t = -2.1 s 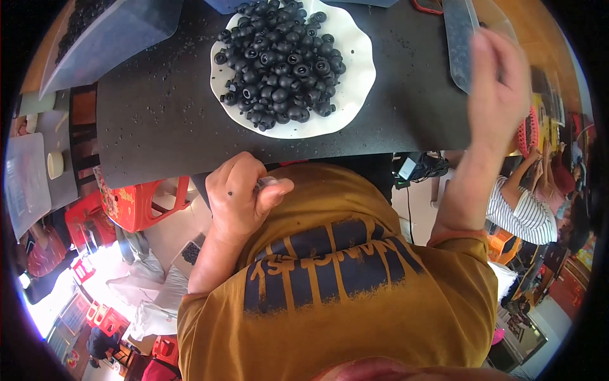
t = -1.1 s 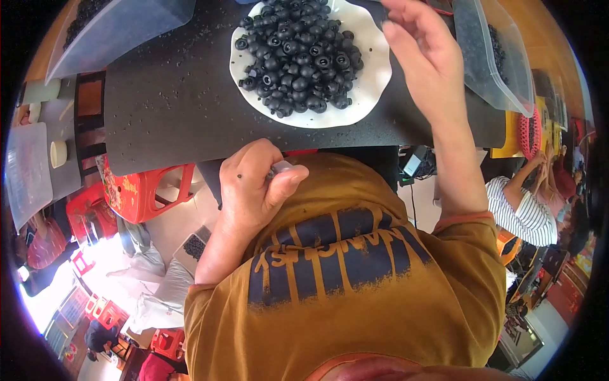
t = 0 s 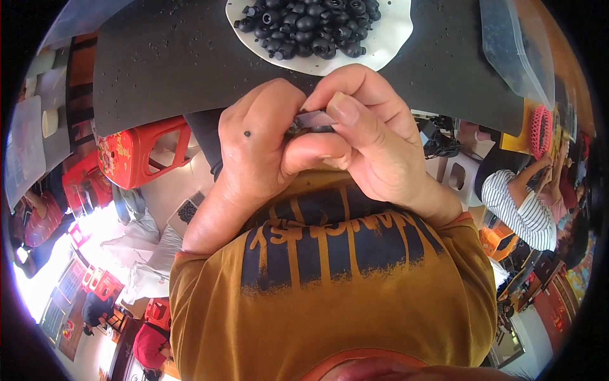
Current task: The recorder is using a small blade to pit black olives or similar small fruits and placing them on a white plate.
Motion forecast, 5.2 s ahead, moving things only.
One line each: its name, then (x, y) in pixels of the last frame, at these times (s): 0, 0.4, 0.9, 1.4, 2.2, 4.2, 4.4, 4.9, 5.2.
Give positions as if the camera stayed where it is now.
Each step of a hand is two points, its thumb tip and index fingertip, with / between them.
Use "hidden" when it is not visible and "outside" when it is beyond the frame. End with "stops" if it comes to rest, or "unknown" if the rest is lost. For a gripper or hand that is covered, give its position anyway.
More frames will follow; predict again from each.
small metal blade: (312, 120) (306, 120) (312, 128) (303, 130) (276, 119) (311, 125) (317, 125) (319, 122) (318, 128)
small round black piece: hidden hidden hidden hidden hidden (329, 118) (330, 116) (322, 128) (317, 132)
left hand: (358, 164)/(300, 117) (349, 164)/(294, 114) (359, 154)/(293, 114) (348, 160)/(289, 114) (319, 116)/(266, 118) (347, 161)/(296, 120) (359, 160)/(296, 121) (359, 162)/(301, 114) (361, 159)/(301, 114)
right hand: (345, 103)/(320, 107) (339, 105)/(315, 113) (348, 106)/(325, 113) (357, 97)/(330, 110) outside (349, 102)/(321, 103) (348, 96)/(322, 103) (346, 100)/(323, 106) (344, 104)/(322, 114)

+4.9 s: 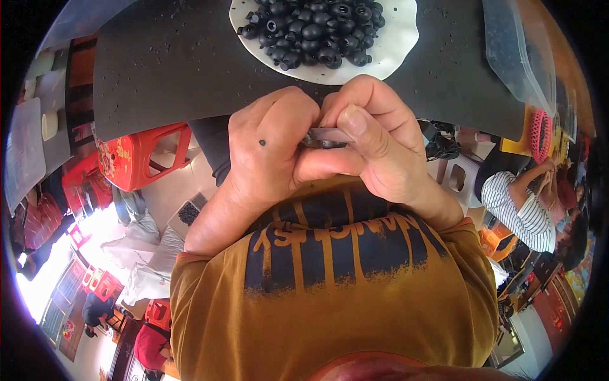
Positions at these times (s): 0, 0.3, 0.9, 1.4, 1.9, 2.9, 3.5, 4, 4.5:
small metal blade: (326, 135) (325, 141) (326, 157) (307, 149) (283, 129) (282, 121) (312, 137) (319, 135) (330, 140)
small round black piece: hidden hidden hidden hidden hidden (371, 59) (343, 136) (340, 139) (336, 148)
left hand: (366, 177)/(308, 126) (368, 172)/(308, 126) (344, 148)/(304, 127) (354, 178)/(296, 134) (323, 146)/(276, 128) (328, 130)/(279, 125) (359, 180)/(305, 125) (361, 191)/(310, 129) (362, 191)/(314, 131)
right hand: (355, 116)/(331, 121) (353, 120)/(331, 128) (351, 131)/(333, 138) (366, 111)/(341, 123) unknown

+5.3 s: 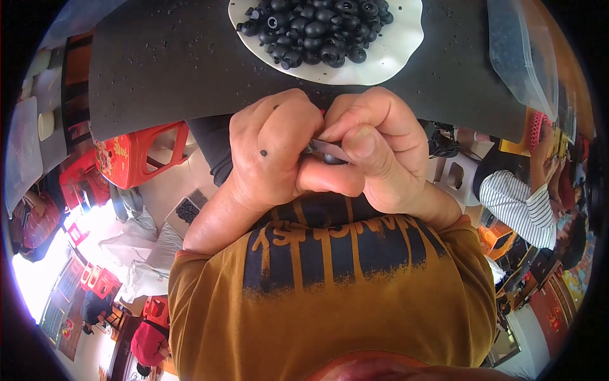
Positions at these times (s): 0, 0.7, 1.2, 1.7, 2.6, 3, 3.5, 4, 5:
small metal blade: (327, 150) (334, 157) (323, 149) (335, 146) (321, 136) (324, 135) (286, 120) (306, 126) (335, 135)
small round black piece: (333, 156) (335, 150) (345, 151) (340, 138) hidden hidden hidden hidden hidden
small round black piece: hidden hidden hidden hidden hidden outside (383, 100) (371, 127) (351, 139)
left hand: (366, 193)/(309, 129) (365, 181)/(315, 130) (364, 185)/(307, 131) (370, 181)/(311, 133) (359, 160)/(303, 133) (359, 151)/(305, 130) (327, 131)/(301, 135) (359, 154)/(317, 135) (368, 184)/(316, 132)
right hand: (361, 142)/(338, 139) (363, 136)/(342, 139) (368, 131)/(343, 137) (367, 122)/(343, 127) (402, 7)/outside (382, 4)/outside (401, 123)/(366, 81) (407, 132)/(336, 93) (377, 138)/(336, 125)

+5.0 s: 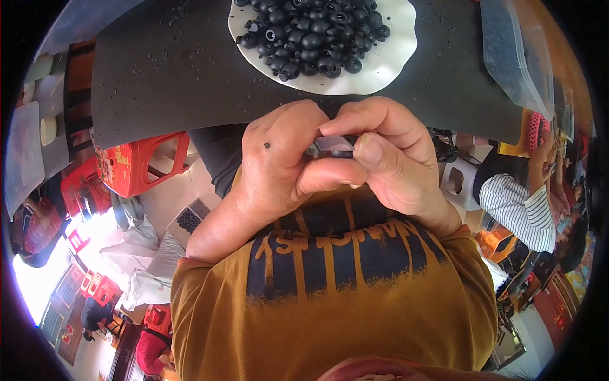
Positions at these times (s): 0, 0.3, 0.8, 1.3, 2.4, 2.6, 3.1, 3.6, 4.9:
small metal blade: (330, 145) (324, 147) (324, 151) (325, 140) (330, 150) (321, 149) (323, 153) (331, 170) (314, 149)
small round black piece: (345, 149) (338, 150) (331, 154) (332, 147) (332, 139) (326, 141) (327, 160) (329, 158) hidden
left hand: (363, 191)/(313, 143) (359, 189)/(313, 141) (363, 191)/(313, 136) (362, 181)/(310, 132) (355, 171)/(315, 113) (356, 170)/(311, 116) (367, 188)/(310, 139) (361, 193)/(307, 144) (350, 161)/(297, 142)
right hand: (369, 147)/(331, 136) (362, 145)/(326, 137) (362, 133)/(324, 148) (362, 128)/(335, 127) (358, 126)/(338, 133) (352, 128)/(330, 133) (355, 139)/(329, 144) (352, 138)/(331, 144) unknown

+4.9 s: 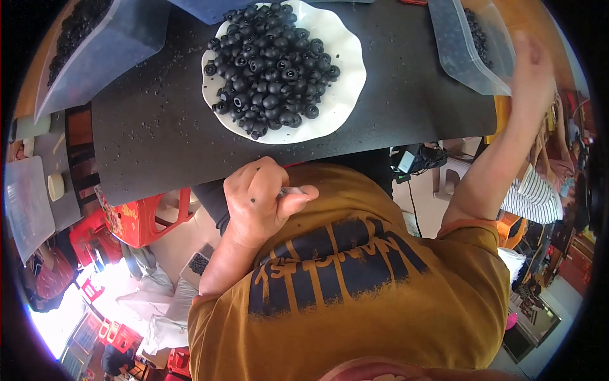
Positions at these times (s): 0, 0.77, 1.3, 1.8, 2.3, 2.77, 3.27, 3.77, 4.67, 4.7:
small metal blade: (291, 191) (299, 188) (255, 187) (266, 184) (283, 192) (277, 190) (290, 192) (291, 194) (297, 195) (297, 195)
small round black piece: hidden hidden (330, 105) (300, 181) (306, 189) (294, 190) (298, 194) (295, 200) stops
left hand: (321, 196)/(278, 188) (322, 191)/(283, 183) (287, 190)/(268, 185) (298, 194)/(284, 186) (329, 209)/(291, 185) (314, 216)/(283, 186) (323, 221)/(286, 186) (327, 224)/(283, 187) (334, 210)/(283, 184) (333, 209)/(283, 184)
right hand: (520, 35)/(531, 39) (329, 53)/(324, 40) (340, 119)/(332, 95) (320, 191)/(301, 173) (324, 184)/(299, 181) (316, 182)/(289, 178) (317, 186)/(300, 181) (313, 186)/(297, 187) (312, 182)/(303, 188) (312, 182)/(304, 188)

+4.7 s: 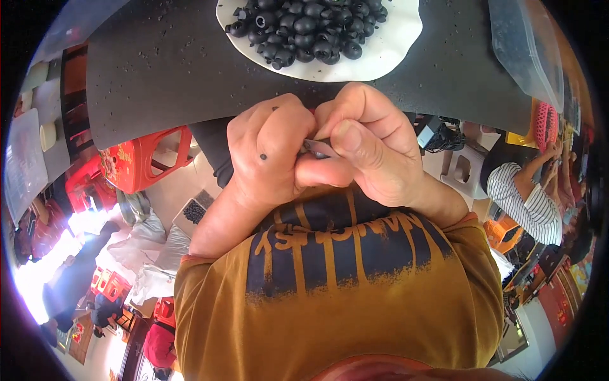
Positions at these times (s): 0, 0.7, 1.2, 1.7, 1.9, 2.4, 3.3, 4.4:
small metal blade: (320, 148) (326, 161) (272, 147) (285, 135) (290, 137) (290, 137) (291, 147) (306, 148)
small round black piece: (352, 50) (352, 50) (352, 50) (352, 50) (363, 44) (357, 61) (360, 120) hidden
left hand: (365, 174)/(301, 130) (360, 174)/(303, 128) (322, 174)/(268, 139) (336, 154)/(276, 128) (338, 150)/(279, 130) (338, 149)/(279, 130) (342, 183)/(287, 134) (356, 184)/(299, 133)

